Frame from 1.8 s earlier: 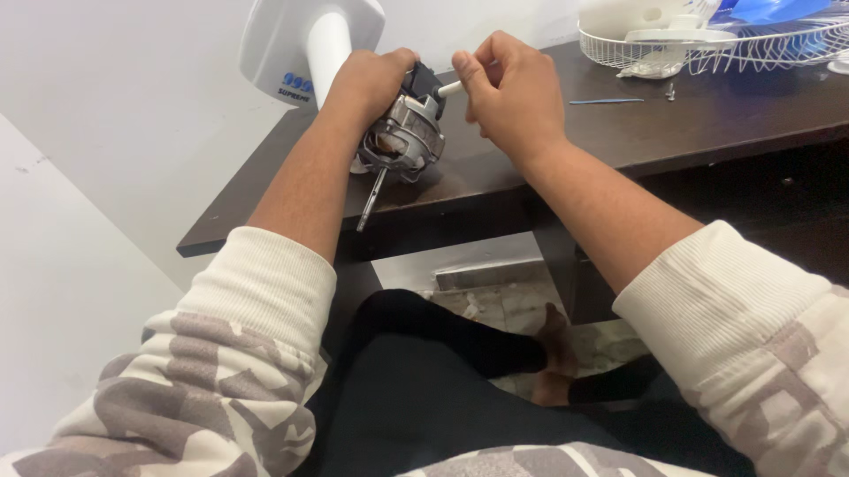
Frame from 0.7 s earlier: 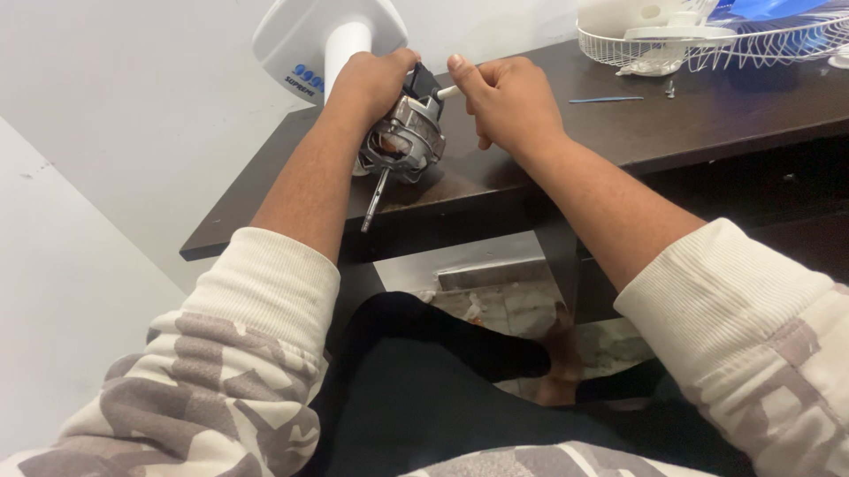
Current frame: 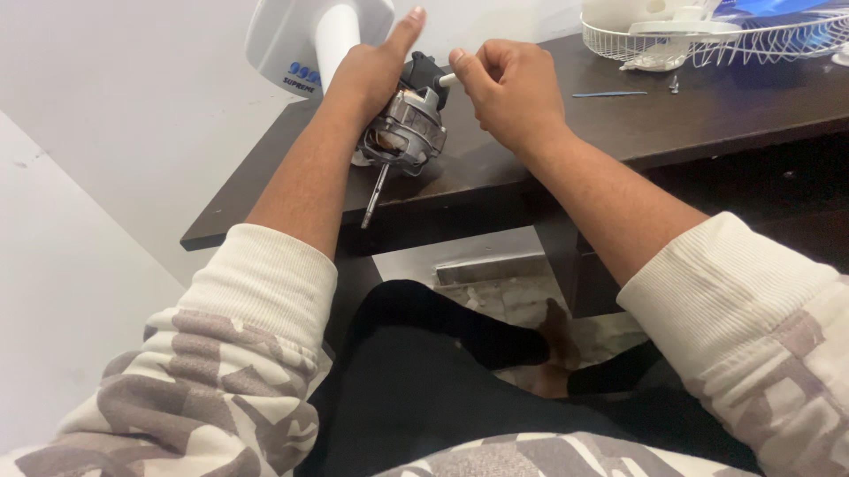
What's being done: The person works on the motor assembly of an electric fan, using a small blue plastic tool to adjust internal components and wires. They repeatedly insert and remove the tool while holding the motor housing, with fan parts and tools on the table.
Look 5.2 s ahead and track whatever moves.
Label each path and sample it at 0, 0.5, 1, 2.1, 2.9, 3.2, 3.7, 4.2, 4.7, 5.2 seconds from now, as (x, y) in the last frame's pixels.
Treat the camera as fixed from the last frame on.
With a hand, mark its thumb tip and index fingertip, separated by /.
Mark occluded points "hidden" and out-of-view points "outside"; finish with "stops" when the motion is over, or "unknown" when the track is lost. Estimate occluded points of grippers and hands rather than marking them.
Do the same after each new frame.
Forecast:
white fan stand with base: (332, 32) (325, 34) (322, 38) (312, 31) (317, 40) (322, 39) (339, 24) (340, 25) (336, 28) (338, 35)
left hand: (415, 18)/(392, 68) (431, 42)/(409, 82) (402, 20)/(395, 67) (402, 14)/(389, 62) (381, 19)/(411, 67) (394, 24)/(414, 68) (421, 47)/(417, 79) (418, 52)/(421, 75) (396, 31)/(404, 59) (394, 34)/(405, 66)
right hand: (454, 52)/(475, 95) (455, 73)/(468, 76) (462, 64)/(472, 74) (459, 45)/(474, 69) (457, 63)/(474, 36) (465, 64)/(473, 38) (452, 63)/(466, 78) (491, 46)/(467, 67) (424, 106)/(435, 69) (411, 131)/(430, 60)

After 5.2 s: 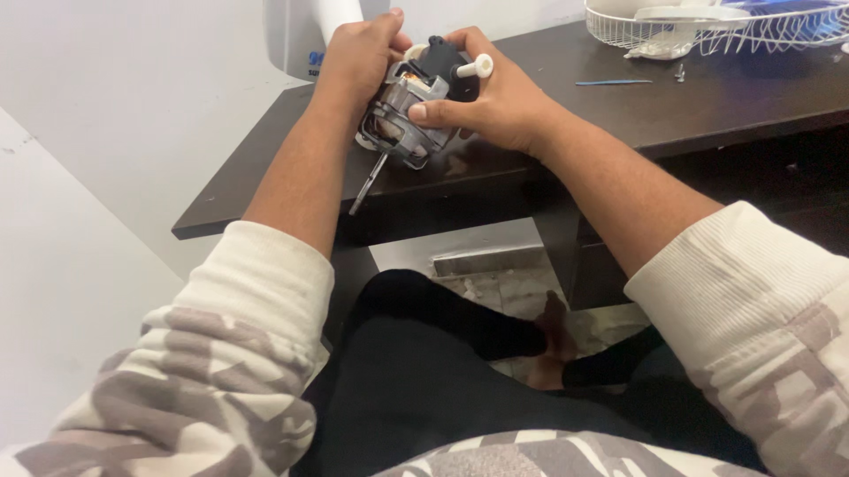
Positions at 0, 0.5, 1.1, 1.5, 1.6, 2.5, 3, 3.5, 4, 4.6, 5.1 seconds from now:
metal fan motor with black gearbox: (417, 110) (417, 108) (412, 103) (415, 106) (411, 104) (408, 105) (380, 107) (326, 119) (319, 128) (321, 133) (334, 127)
white fan stand with base: (336, 16) (344, 32) (344, 32) (344, 32) (344, 32) (376, 30) (387, 25) (383, 30) (414, 32) (431, 28) (450, 27)
left hand: (394, 16)/(405, 50) (383, 71)/(380, 75) (385, 120)/(373, 93) (388, 121)/(346, 81) (386, 121)/(357, 89) (400, 59)/(377, 76) (364, 71)/(360, 77) (296, 90)/(320, 88) (287, 102)/(326, 92) (290, 102)/(302, 88) (382, 117)/(274, 90)
right hand: (411, 118)/(431, 43) (412, 116)/(437, 46) (414, 115)/(432, 44) (437, 123)/(430, 36) (438, 122)/(436, 44) (414, 143)/(435, 60) (434, 147)/(430, 65) (456, 119)/(436, 66) (465, 81)/(472, 24) (518, 40)/(551, 14) (508, 44)/(534, 12)

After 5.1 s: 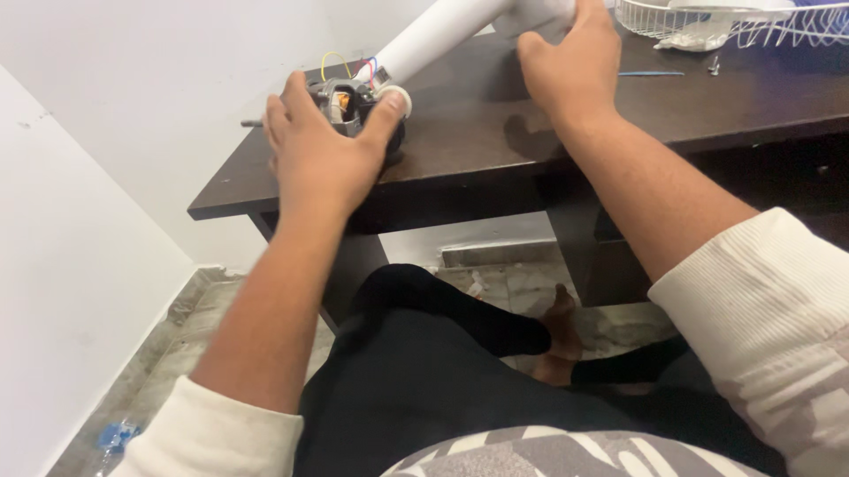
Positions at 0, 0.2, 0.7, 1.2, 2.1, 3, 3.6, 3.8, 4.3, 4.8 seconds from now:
metal fan motor with black gearbox: (348, 114) (352, 103) (339, 112) (308, 119) (306, 121) (340, 116) (339, 117) (338, 115) (348, 112) (383, 112)
white fan stand with base: (471, 13) (461, 13) outside outside (468, 3) (446, 62) stops
small blue plastic pry tool: hidden hidden hidden (549, 100) (549, 100) (549, 100) (549, 100) (549, 100) (543, 106) (494, 151)
small white plastic wing knob: hidden hidden hidden hidden (554, 83) (554, 83) (567, 73) (572, 72) (566, 87) (566, 87)
left hand: (398, 105)/(287, 74) (403, 90)/(282, 50) (380, 133)/(323, 85) (321, 150)/(294, 77) (311, 152)/(301, 72) (339, 148)/(334, 62) (344, 150)/(333, 65) (345, 148)/(336, 63) (356, 143)/(335, 57) (406, 143)/(374, 59)
right hand: (531, 32)/outside (518, 44)/(535, 6) (519, 54)/outside (542, 30)/outside (589, 52)/(576, 1) (587, 23)/(600, 17) (578, 66)/(568, 57) (592, 47)/(579, 41) (538, 122)/(554, 117) (510, 180)/(510, 162)

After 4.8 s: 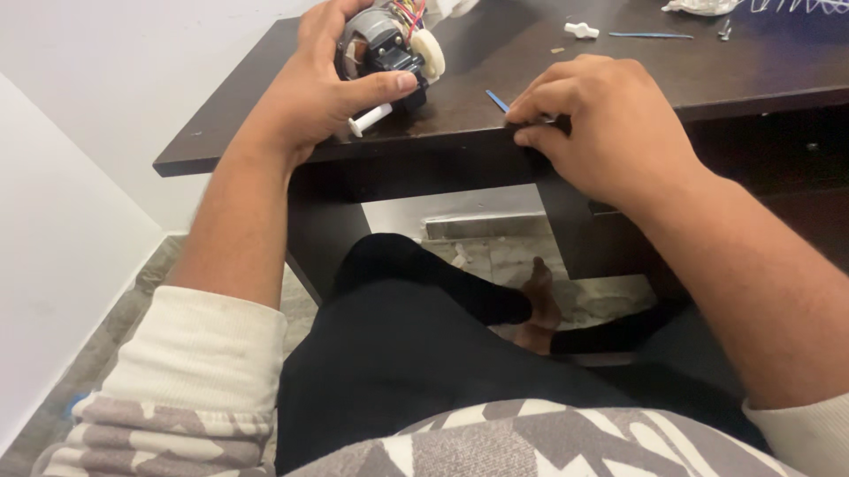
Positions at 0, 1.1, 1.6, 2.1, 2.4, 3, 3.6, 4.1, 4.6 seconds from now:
small blue plastic pry tool: (501, 105) (471, 51) (427, 61) (428, 66) stops
left hand: (407, 92)/outside (420, 90)/outside (417, 91)/outside (424, 88)/outside (420, 90)/(371, 1) (404, 88)/(375, 8) stops
right hand: (519, 134)/(520, 114) (502, 78)/(488, 76) (450, 61)/(451, 70) (451, 67)/(460, 76) (455, 70)/(456, 79) (458, 65)/(464, 78) (461, 64)/(452, 77) (463, 65)/(456, 76) (460, 67)/(444, 87)

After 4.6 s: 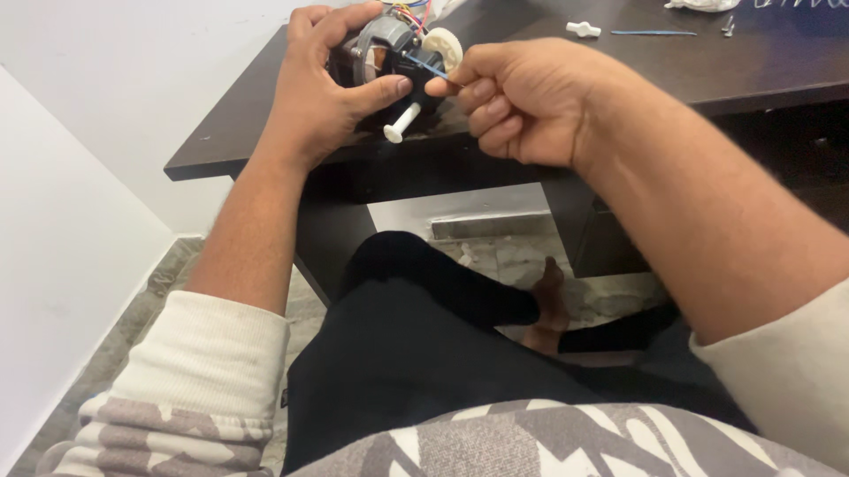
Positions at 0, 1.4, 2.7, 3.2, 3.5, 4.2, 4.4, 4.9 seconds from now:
small blue plastic pry tool: (432, 69) (430, 46) (442, 44) (442, 49) (450, 46) (451, 54) (450, 53) (440, 51)
left hand: (402, 92)/(375, 15) (403, 90)/(379, 13) (404, 78)/(388, 3) stops
right hand: (459, 70)/(444, 89) (444, 30)/(462, 44) (469, 35)/(453, 38) (471, 58)/(457, 46) (471, 56)/(466, 63) (480, 57)/(476, 73) (480, 57)/(470, 68) (468, 65)/(451, 51)

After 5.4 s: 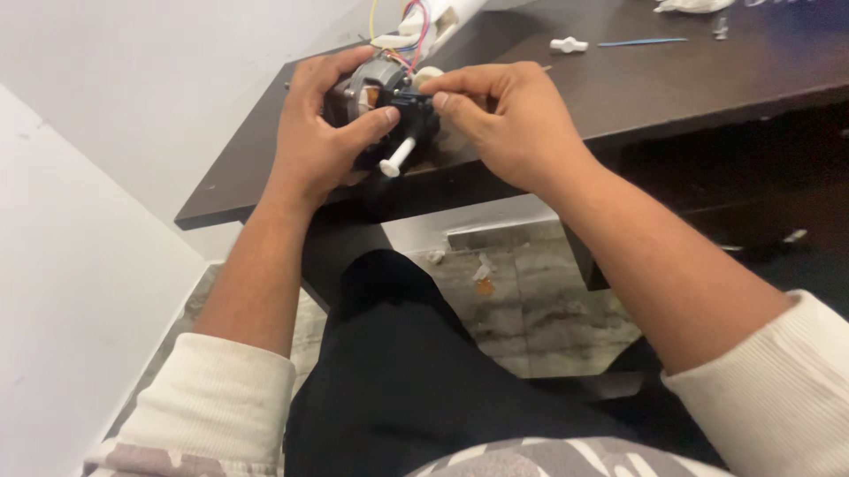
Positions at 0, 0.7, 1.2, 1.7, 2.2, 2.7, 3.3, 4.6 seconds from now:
metal fan motor with black gearbox: (382, 105) (382, 108) (399, 102) (404, 115) (394, 114) (393, 107) (394, 99) (398, 97)
small blue plastic pry tool: (417, 97) (416, 100) (434, 96) (442, 110) (438, 96) (431, 93) (429, 87) (425, 94)
left hand: (389, 123)/(370, 56) (380, 126)/(363, 63) (397, 122)/(379, 58) (405, 133)/(387, 72) (392, 128)/(371, 71) (393, 120)/(371, 64) (395, 113)/(372, 57) (401, 109)/(379, 52)
right hand: (437, 101)/(427, 92) (437, 90)/(445, 101) (453, 81)/(460, 96) (467, 99)/(472, 115) (468, 82)/(460, 91) (461, 76)/(455, 86) (449, 78)/(446, 83) (444, 86)/(457, 92)

